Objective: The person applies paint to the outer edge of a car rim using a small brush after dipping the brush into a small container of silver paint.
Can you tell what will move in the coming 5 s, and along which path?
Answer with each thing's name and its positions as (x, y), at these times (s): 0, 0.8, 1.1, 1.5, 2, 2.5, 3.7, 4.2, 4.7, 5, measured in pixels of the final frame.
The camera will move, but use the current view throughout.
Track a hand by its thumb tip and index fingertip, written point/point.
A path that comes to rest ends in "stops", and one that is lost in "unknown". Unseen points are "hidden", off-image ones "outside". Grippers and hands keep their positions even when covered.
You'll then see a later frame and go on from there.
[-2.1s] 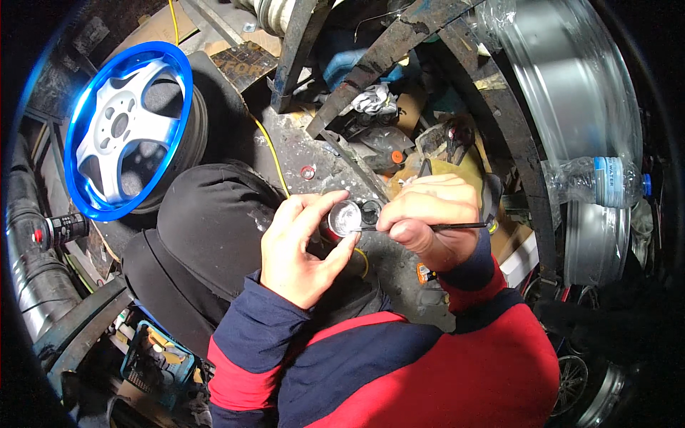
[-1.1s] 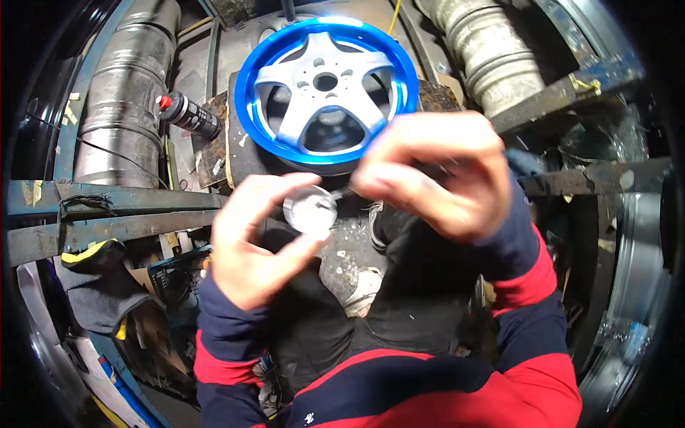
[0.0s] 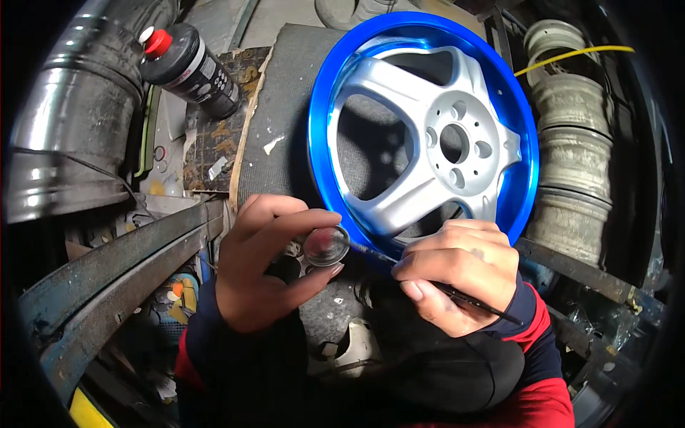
small container of silver paint: (325, 246) (333, 251) (336, 251) (340, 248) (344, 248) (343, 247) (287, 242) (314, 246) (332, 245) (331, 243)
thin black paintbrush: (437, 285) (424, 288) (427, 281) (416, 292) (435, 279) (423, 267) (401, 304) (433, 270) (419, 272) (421, 260)
left hand: (322, 265)/(331, 218) (331, 277)/(344, 226) (331, 273)/(347, 225) (335, 272)/(350, 222) (331, 269)/(350, 224) (333, 271)/(350, 224) (316, 284)/(295, 218) (317, 268)/(318, 219) (327, 267)/(337, 218) (326, 265)/(339, 216)
right hand: (397, 289)/(395, 277) (377, 281)/(381, 265) (383, 285)/(385, 272) (385, 290)/(386, 273) (384, 294)/(385, 273) (395, 280)/(392, 261) (361, 276)/(370, 253) (389, 270)/(386, 246) (383, 286)/(381, 260) (387, 278)/(386, 254)

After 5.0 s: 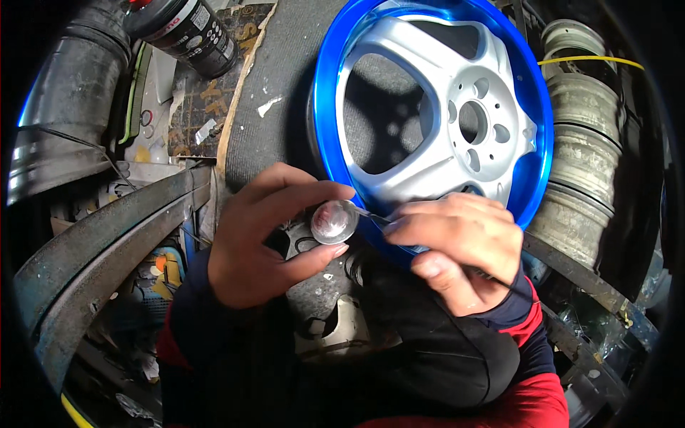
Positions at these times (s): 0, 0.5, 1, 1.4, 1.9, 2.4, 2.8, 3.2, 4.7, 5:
small container of silver paint: (334, 223) (309, 226) (321, 225) (331, 223) (326, 221) (326, 219) (327, 216) (328, 220) (331, 220) (335, 220)
thin black paintbrush: (441, 255) (412, 274) (438, 245) (436, 246) (435, 277) (441, 248) (437, 254) (443, 249) (437, 268) (442, 246)
left hand: (326, 246)/(346, 191) (311, 249)/(324, 196) unknown
right hand: (400, 271)/(401, 243) (382, 279)/(378, 252) (382, 265)/(375, 252) (414, 258)/(397, 236) (390, 274)/(389, 243) (395, 268)/(391, 238) (391, 262)/(387, 240) (400, 257)/(397, 234) (405, 268)/(397, 246) (409, 255)/(399, 236)

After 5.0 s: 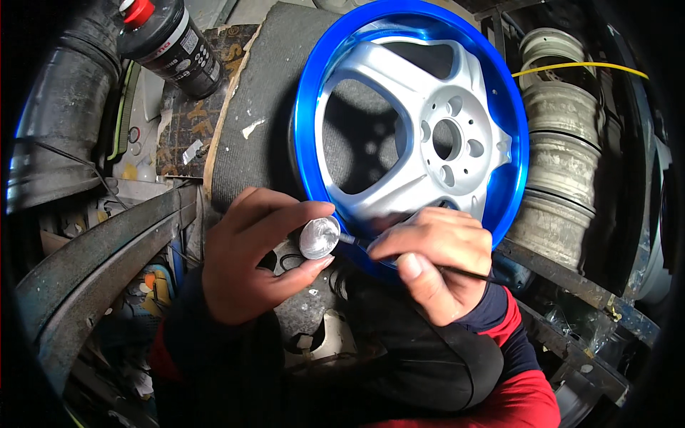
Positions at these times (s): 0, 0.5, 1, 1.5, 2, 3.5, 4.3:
thin black paintbrush: (417, 258) (416, 252) (419, 265) (427, 234) (437, 232) (430, 249) (430, 240)
right hand: (387, 268)/(377, 250) (391, 262)/(377, 250) (386, 261)/(375, 251) (406, 233)/(388, 230) (431, 227)/(405, 222) (394, 255)/(382, 246) (430, 235)/(402, 228)

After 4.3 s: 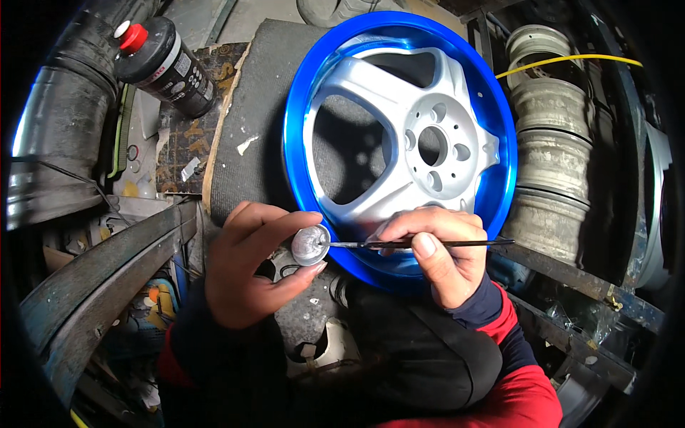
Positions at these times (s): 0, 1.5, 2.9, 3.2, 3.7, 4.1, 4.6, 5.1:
small container of silver paint: (310, 245) (311, 249) (310, 248) (310, 247) (309, 248) (309, 248) (309, 247) (290, 246)
thin black paintbrush: (415, 244) (414, 246) (411, 255) (403, 285) (403, 255) (417, 243) (417, 245) (435, 233)
right hand: (414, 240)/(388, 235) (399, 244)/(378, 246) (418, 262)/(391, 244) (382, 285)/(367, 263) (396, 265)/(379, 250) (418, 237)/(387, 237) (424, 241)/(392, 235) (472, 225)/(417, 228)

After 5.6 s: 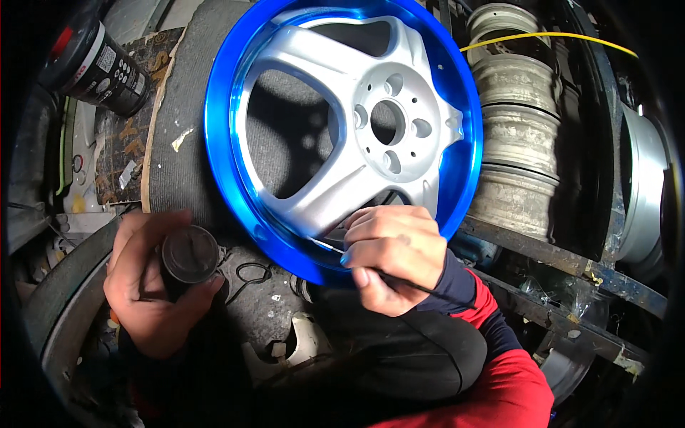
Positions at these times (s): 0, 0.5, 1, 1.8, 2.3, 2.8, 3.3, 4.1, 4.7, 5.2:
thin black paintbrush: (391, 276) (352, 288) (347, 288) (344, 287) (346, 287) (353, 288) (362, 292) stops
right hand: (356, 266)/(354, 258) (340, 274)/(330, 267) (333, 272)/(322, 265) (332, 269)/(320, 261) (337, 273)/(325, 263) (340, 276)/(330, 267) stops

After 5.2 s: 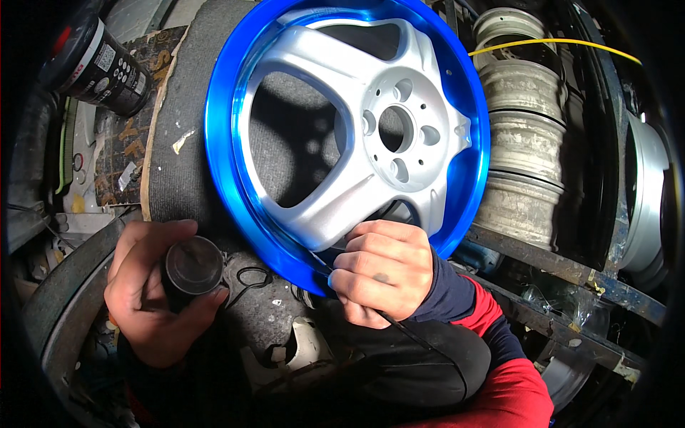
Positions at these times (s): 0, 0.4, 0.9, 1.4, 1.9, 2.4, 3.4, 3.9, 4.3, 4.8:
small container of silver paint: (194, 268) (194, 268) (194, 268) (192, 268) (192, 268) (203, 268) (243, 270) (269, 285) (276, 288) (269, 279)
thin black paintbrush: (368, 300) (364, 300) (369, 303) (382, 284) (364, 295) (468, 267) (358, 305) (392, 318) (383, 337) (373, 334)
right hand: (349, 284)/(341, 278) (349, 282)/(338, 276) (353, 281)/(343, 275) (373, 275)/(339, 257) (357, 275)/(328, 254) (439, 255)/(427, 249) (345, 312)/(333, 301) (363, 339)/(356, 313) (333, 335)/(336, 321) (331, 328)/(331, 317)

